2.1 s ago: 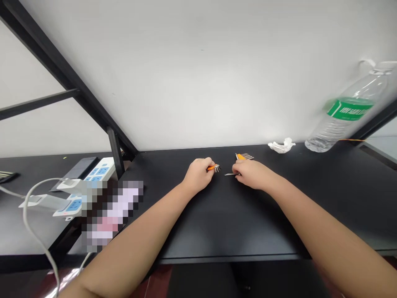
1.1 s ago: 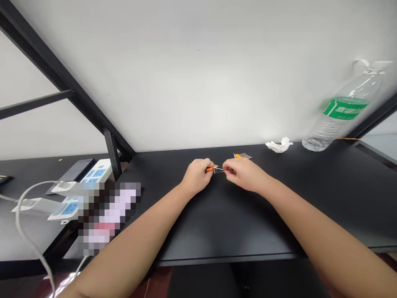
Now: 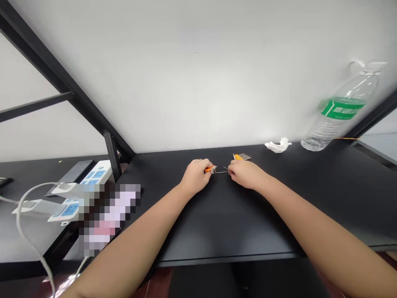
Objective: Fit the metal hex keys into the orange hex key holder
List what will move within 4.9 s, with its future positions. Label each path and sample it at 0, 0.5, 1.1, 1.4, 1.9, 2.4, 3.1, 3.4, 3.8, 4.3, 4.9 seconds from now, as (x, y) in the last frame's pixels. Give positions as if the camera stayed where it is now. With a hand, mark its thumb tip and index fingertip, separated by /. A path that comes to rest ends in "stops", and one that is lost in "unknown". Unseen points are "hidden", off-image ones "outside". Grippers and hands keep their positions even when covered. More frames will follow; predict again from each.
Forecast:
thin metal hex keys: (222, 171) (225, 175) (217, 168) (219, 168) (228, 167) (230, 174) (235, 185) (219, 172) (218, 169) hidden hidden
right hand: (234, 173)/(234, 177) (233, 179)/(233, 180) (225, 172)/(226, 178) (222, 167)/(220, 170) (232, 165)/(232, 168) (235, 178)/(234, 179) (245, 186)/(244, 187) (230, 176)/(228, 178) (225, 174)/(225, 178) (217, 172)/(218, 175) (247, 152)/(241, 149)

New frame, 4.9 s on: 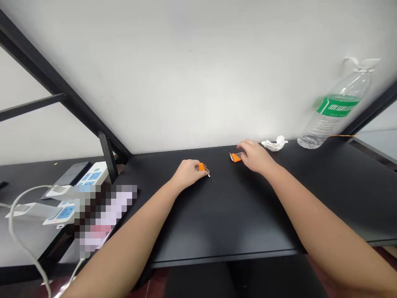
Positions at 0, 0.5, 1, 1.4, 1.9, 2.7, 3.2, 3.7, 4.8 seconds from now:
orange hex key holder: (236, 157) (220, 175) (211, 184) (213, 182) (214, 181) stops
left hand: (207, 172)/(201, 174) (203, 167)/(197, 163) (196, 160)/(200, 158) (217, 187)/(210, 181) (214, 188)/(214, 180) stops
right hand: (242, 152)/(236, 149) (229, 166)/(226, 159) (217, 179)/(211, 179) (221, 181)/(223, 182) (224, 179)/(227, 180) (223, 179)/(223, 177) (241, 177)/(240, 175) (239, 169)/(235, 169) (239, 172)/(235, 167)

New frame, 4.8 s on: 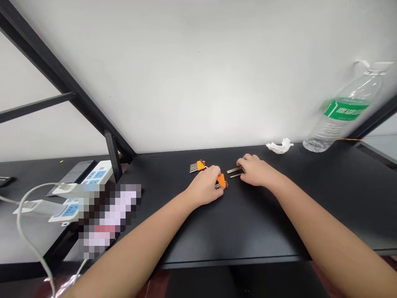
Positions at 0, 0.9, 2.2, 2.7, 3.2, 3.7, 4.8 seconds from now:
orange hex key holder: (221, 181) (221, 180) (221, 180) (221, 177) (221, 178) (220, 177) (218, 171)
left hand: (221, 187)/(219, 181) (220, 186)/(219, 181) (219, 185)/(219, 181) (224, 185)/(225, 177) (222, 185)/(224, 176) (222, 184)/(223, 174) (219, 177)/(220, 168)
right hand: (244, 174)/(240, 168) (238, 179)/(237, 178) (227, 182)/(229, 180) (228, 181)/(229, 178) (238, 178)/(237, 175) (239, 170)/(232, 168) (229, 176)/(225, 174)

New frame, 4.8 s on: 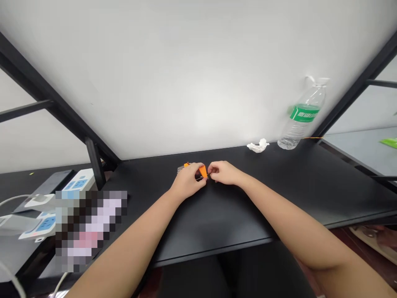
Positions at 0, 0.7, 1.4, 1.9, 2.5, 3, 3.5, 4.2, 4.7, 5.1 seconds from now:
metal hex key: hidden hidden hidden hidden hidden hidden hidden (223, 163) (211, 159) (212, 166)
left hand: (204, 178)/(205, 169) (203, 179)/(203, 167) (202, 179)/(203, 166) (202, 175)/(202, 164) (205, 175)/(206, 163) (200, 174)/(201, 162) (203, 176)/(205, 164) (204, 177)/(204, 162) (204, 173)/(202, 161) (209, 179)/(210, 168)
right hand: (214, 176)/(210, 175) (226, 172)/(224, 171) (223, 175)/(222, 176) (220, 171)/(217, 166) (211, 174)/(209, 172) (225, 173)/(223, 174) (222, 169)/(215, 166) (232, 164)/(227, 161) (221, 160)/(217, 161) (218, 166)/(211, 167)

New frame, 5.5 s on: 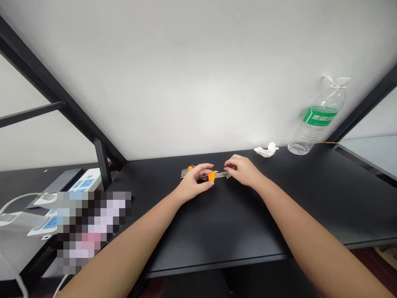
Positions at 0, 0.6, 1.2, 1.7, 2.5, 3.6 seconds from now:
orange hex key holder: (212, 176) (207, 168) (209, 171) (212, 180) (208, 173) (209, 173)
metal hex key: hidden (224, 166) (217, 167) (219, 173) hidden hidden
left hand: (213, 184)/(214, 168) (207, 171)/(208, 162) (212, 179)/(209, 165) (216, 188)/(216, 171) (213, 179)/(211, 167) (213, 180)/(211, 167)
right hand: (226, 169)/(224, 169) (234, 169)/(229, 168) (230, 165)/(224, 168) (229, 169)/(222, 174) (231, 173)/(230, 175) (236, 179)/(233, 177)

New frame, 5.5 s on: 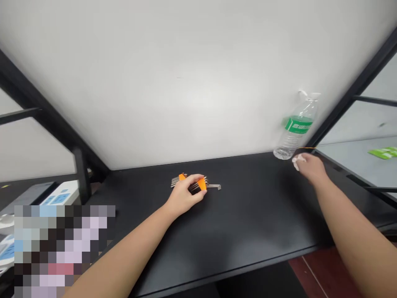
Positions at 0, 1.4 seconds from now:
crumpled white tissue: (298, 161) (265, 158)
right hand: (295, 160)/(291, 159) (265, 161)/(263, 161)

